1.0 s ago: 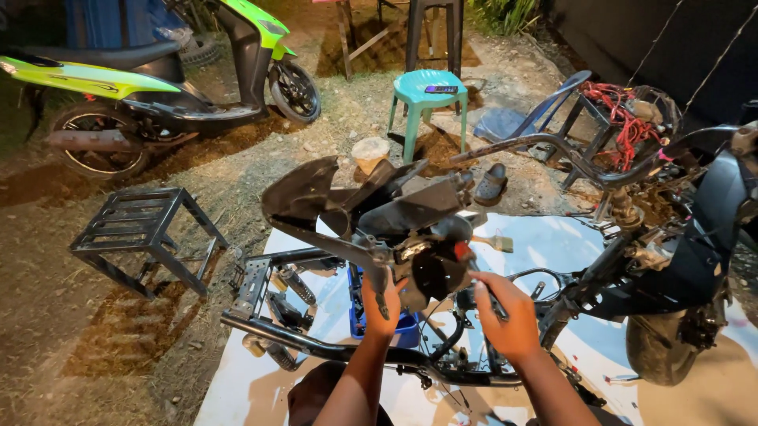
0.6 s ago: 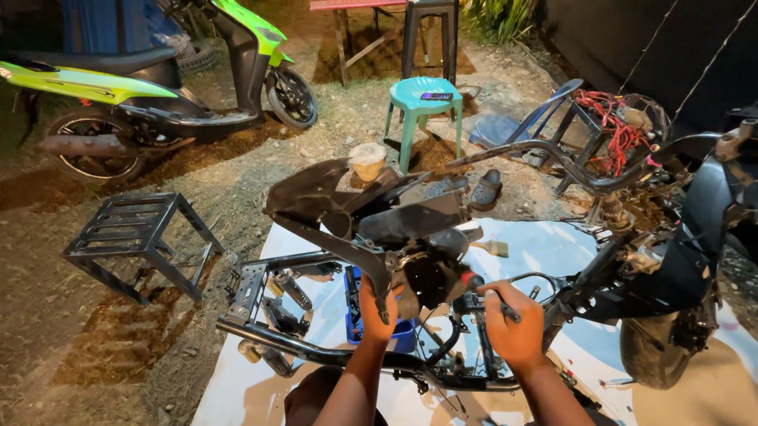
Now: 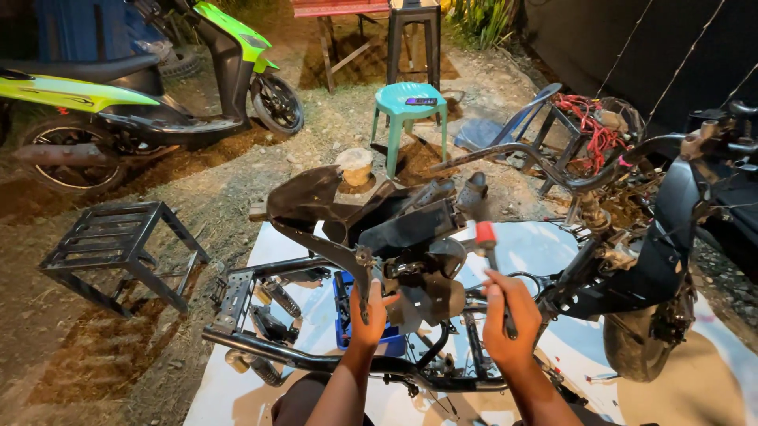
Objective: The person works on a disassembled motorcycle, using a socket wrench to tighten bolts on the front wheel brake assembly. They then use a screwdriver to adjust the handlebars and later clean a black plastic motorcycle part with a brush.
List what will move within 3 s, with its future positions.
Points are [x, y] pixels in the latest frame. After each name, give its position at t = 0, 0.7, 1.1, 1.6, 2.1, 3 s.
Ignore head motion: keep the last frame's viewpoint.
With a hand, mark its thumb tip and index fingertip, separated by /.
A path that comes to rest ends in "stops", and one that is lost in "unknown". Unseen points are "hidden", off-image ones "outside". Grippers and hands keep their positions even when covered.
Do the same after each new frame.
black plastic motorcycle body part: [373, 240] [377, 238] [383, 229] [400, 235] [405, 280] [412, 281]
black brush with red collar: [494, 269] [510, 259] [537, 265] [550, 273] stops
left hand: [374, 280]/[374, 265] [378, 278]/[378, 262] [381, 272]/[390, 274] [389, 277]/[397, 281] [374, 295]/[375, 302] [370, 301]/[371, 279]
right hand: [494, 287]/[486, 273] [528, 271]/[516, 264] [553, 272]/[537, 265] [552, 268]/[542, 267] [528, 266]/[512, 280] [542, 266]/[548, 283]

